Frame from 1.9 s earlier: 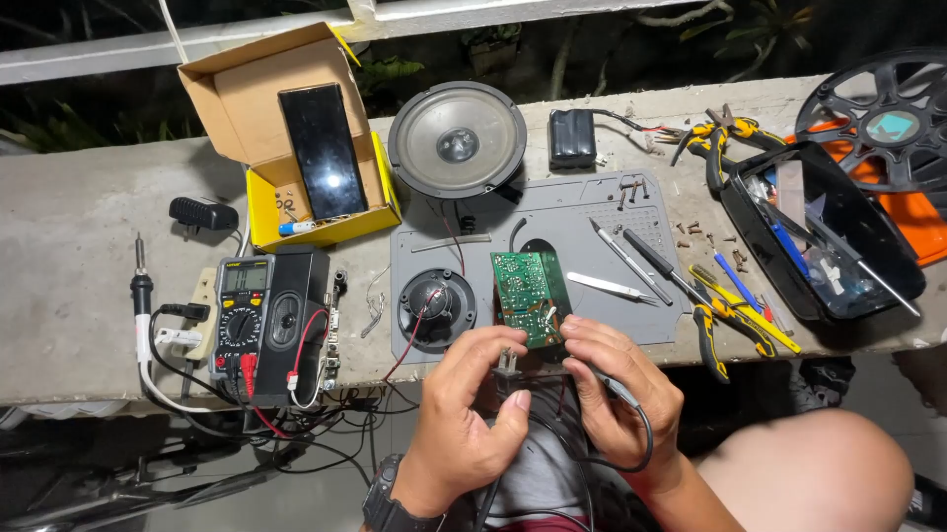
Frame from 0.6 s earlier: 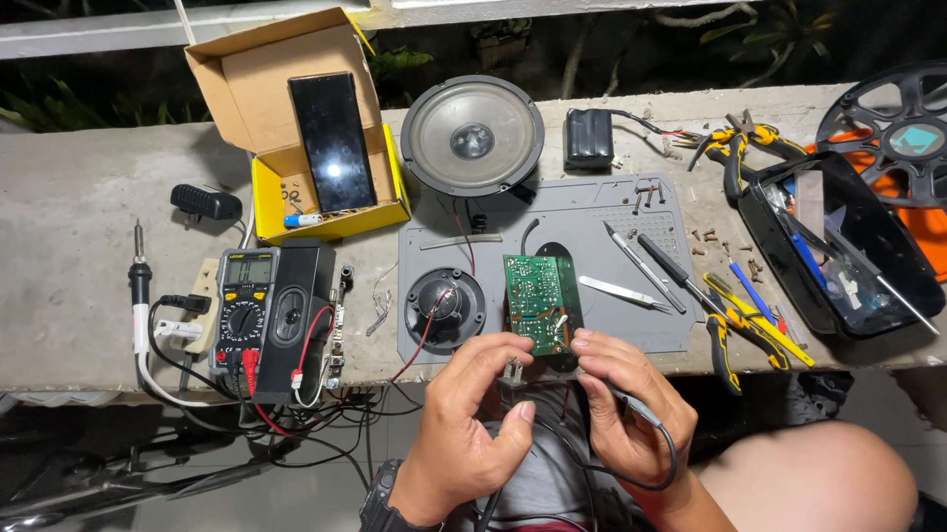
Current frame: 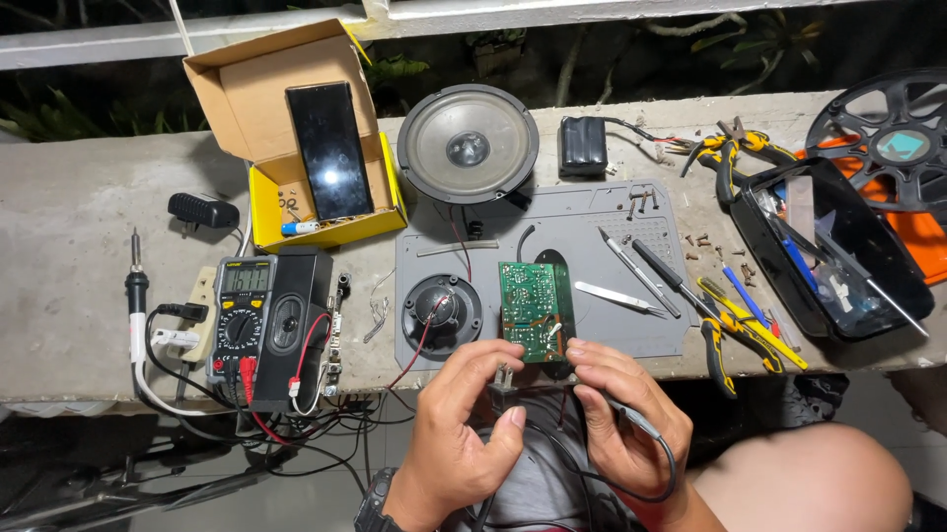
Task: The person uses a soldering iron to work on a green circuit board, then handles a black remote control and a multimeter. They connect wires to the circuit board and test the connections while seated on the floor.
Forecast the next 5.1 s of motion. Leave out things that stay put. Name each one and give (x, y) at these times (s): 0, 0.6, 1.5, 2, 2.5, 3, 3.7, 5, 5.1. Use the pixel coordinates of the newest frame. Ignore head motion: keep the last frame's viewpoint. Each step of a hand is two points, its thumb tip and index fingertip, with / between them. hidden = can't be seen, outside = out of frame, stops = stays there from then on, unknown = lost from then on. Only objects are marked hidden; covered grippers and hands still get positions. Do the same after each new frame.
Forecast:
grey and black multimeter probe: (630, 414) (701, 418) (600, 389) (609, 381) (648, 381) (625, 392) (683, 381) (654, 387) (644, 389)
black power plug with cord: (500, 398) (501, 392) (499, 392) (508, 391) (515, 393) (517, 392) (511, 390) (520, 394) (521, 396)
left hand: (516, 410)/(521, 370) (515, 406)/(522, 365) (512, 403)/(517, 365) (523, 406)/(528, 367) (529, 406)/(534, 369) (530, 406)/(535, 367) (524, 406)/(529, 367) (532, 410)/(540, 371) (534, 410)/(541, 371)
right hand: (585, 388)/(577, 373) (659, 400)/(635, 385) (561, 369)/(564, 344) (573, 361)/(570, 332) (604, 370)/(607, 346) (587, 367)/(582, 356) (647, 367)/(632, 360) (598, 366)/(596, 343) (593, 365)/(588, 346)

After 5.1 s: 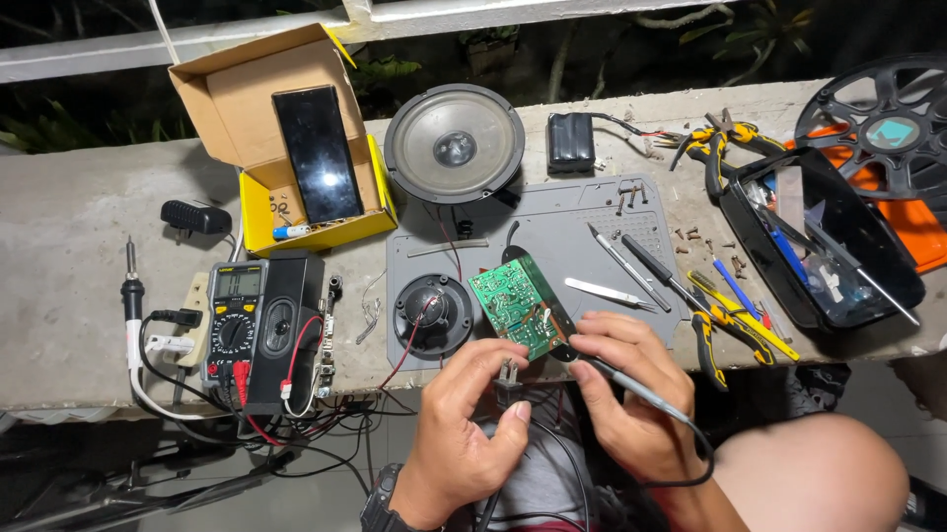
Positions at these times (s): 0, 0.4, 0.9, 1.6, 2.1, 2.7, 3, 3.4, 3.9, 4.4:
grey and black multimeter probe: (629, 383) (613, 394) (608, 391) (603, 407) (597, 415) (594, 410) (593, 408) (590, 402) (585, 401) (578, 400)
right hand: (578, 361)/(573, 342) (566, 358)/(557, 345) (565, 359)/(558, 346) (563, 368)/(554, 350) (559, 373)/(551, 351) (555, 372)/(549, 350) (552, 367)/(548, 350) (550, 366)/(546, 348) (547, 364)/(543, 346) (544, 359)/(540, 340)

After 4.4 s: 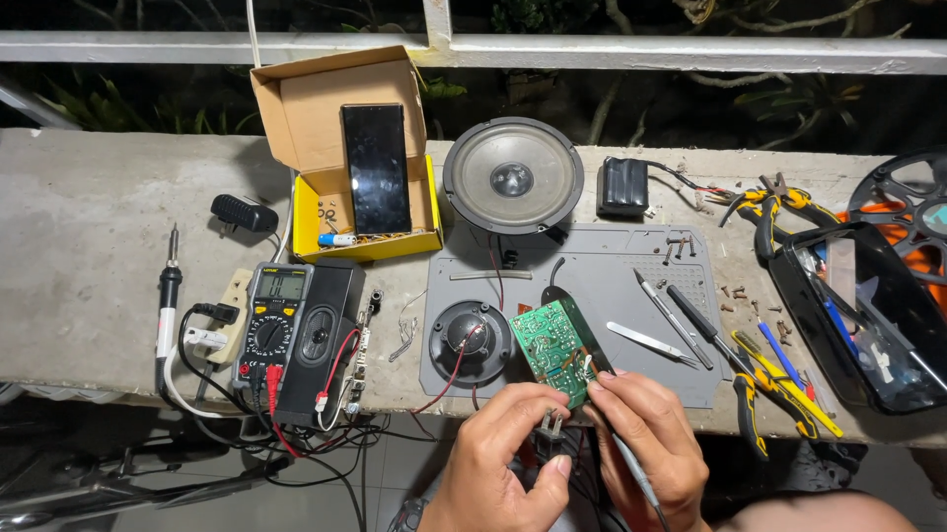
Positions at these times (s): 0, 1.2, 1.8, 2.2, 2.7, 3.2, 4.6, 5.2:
grey and black multimeter probe: (629, 458) (636, 442) (636, 445) (637, 448) (634, 445) (627, 445) (650, 395) (650, 397)
right hand: (594, 410)/(592, 390) (597, 410)/(596, 390) (595, 412)/(593, 394) (599, 412)/(594, 393) (598, 406)/(595, 388) (595, 404)/(594, 384) (607, 390)/(614, 369) (608, 393)/(619, 380)

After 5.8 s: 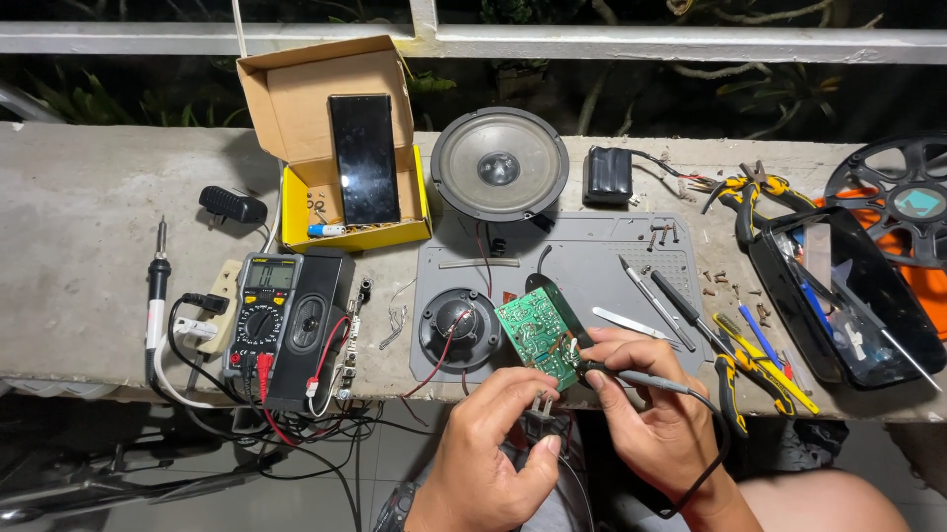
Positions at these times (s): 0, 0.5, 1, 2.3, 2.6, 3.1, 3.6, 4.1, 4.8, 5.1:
grey and black multimeter probe: (636, 377) (693, 434) (627, 513) (651, 443) (644, 436) (643, 434) (615, 458) (689, 449) (634, 412) (632, 412)
black power plug with cord: (540, 423) (540, 422) (554, 417) (581, 409) (576, 407) (575, 408) (555, 413) (549, 412) stops
left hand: (550, 440)/(555, 401) (551, 441)/(556, 398) (566, 434)/(568, 394) (545, 407)/(563, 400) (544, 408)/(563, 397) (546, 407)/(562, 400) (572, 419)/(566, 396) (563, 413)/(560, 398) stops
right hand: (594, 375)/(608, 367) (633, 418)/(632, 405) (582, 474)/(585, 434) (607, 418)/(569, 447) (596, 413)/(565, 449) (596, 408)/(563, 448) (572, 424)/(525, 433) (699, 410)/(624, 400) (592, 387)/(591, 372) (589, 387)/(588, 373)

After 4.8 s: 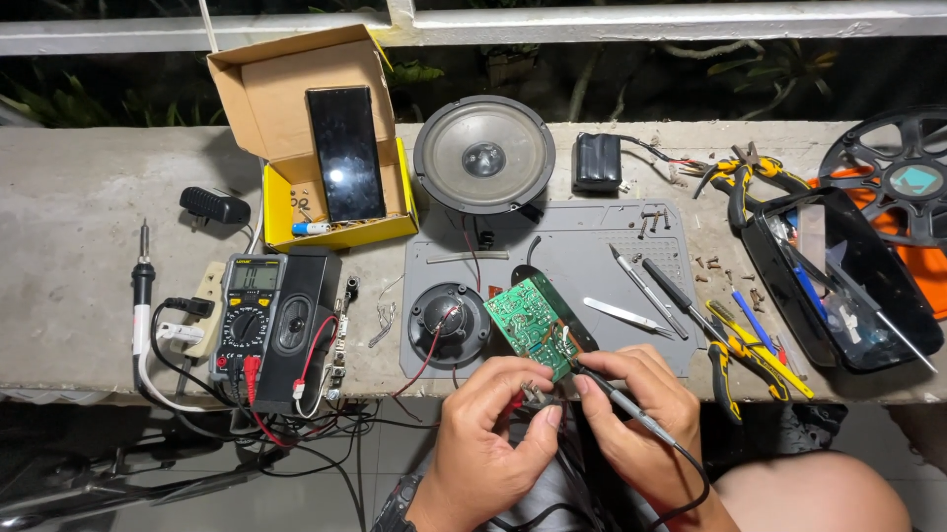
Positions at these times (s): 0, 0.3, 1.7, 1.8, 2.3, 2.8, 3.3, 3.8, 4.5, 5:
grey and black multimeter probe: (624, 402) (622, 402) (608, 409) (604, 410) (603, 408) (611, 396) (623, 387) (613, 401) (620, 420) (604, 418)
red multimeter probe: (515, 402) (513, 402) (508, 402) (510, 404) (504, 404) (500, 401) stops
left hand: (553, 407)/(548, 388) (549, 407)/(544, 391) (544, 408)/(542, 391) (544, 408)/(542, 390) (541, 409)/(539, 391) stops
right hand: (582, 378)/(581, 363) (579, 378)/(578, 364) (564, 371)/(562, 351) (562, 370)/(557, 349) (567, 372)/(563, 355) (568, 372)/(567, 348) (576, 373)/(573, 349) (571, 376)/(569, 353) (578, 392)/(578, 373) (567, 381)/(565, 363)

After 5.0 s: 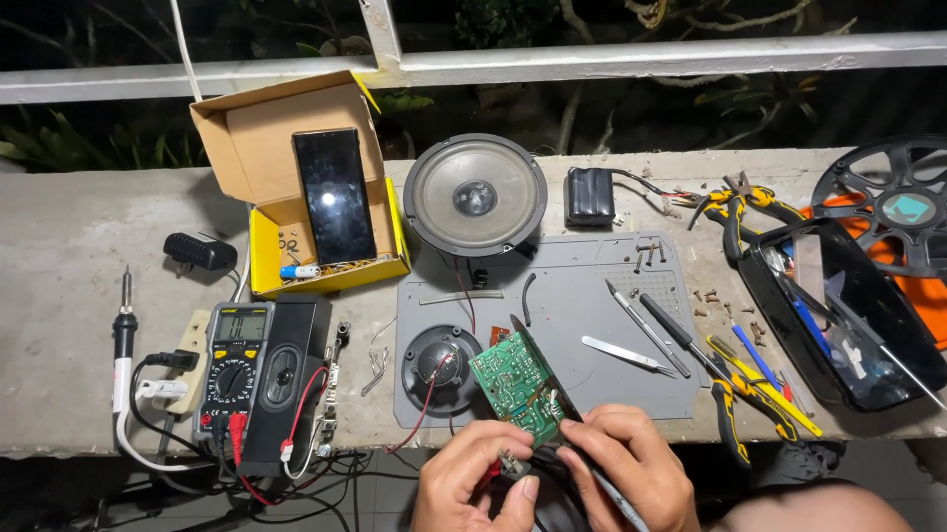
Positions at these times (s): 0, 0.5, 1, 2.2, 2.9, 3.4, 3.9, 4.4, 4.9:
grey and black multimeter probe: (608, 489) (614, 469) (620, 463) outside outside outside outside outside outside
black power plug with cord: (525, 467) (527, 455) (533, 453) (549, 475) (571, 509) (628, 480) (629, 531) outside (635, 525)
red multimeter probe: (493, 470) (498, 458) (505, 455) (512, 480) outside (467, 527) hidden hidden hidden
left hand: (534, 480)/(532, 460) (540, 462)/(536, 443) (548, 462)/(542, 442) (561, 485)/(549, 460) (557, 528)/(538, 455) (520, 519)/(509, 462) outside outside/(470, 524) outside/(461, 503)
right hand: (567, 447)/(565, 427) (574, 431)/(575, 408) (577, 430)/(578, 407) outside/(575, 488) (618, 529)/(609, 486) (671, 508)/(674, 467) outside outside outside

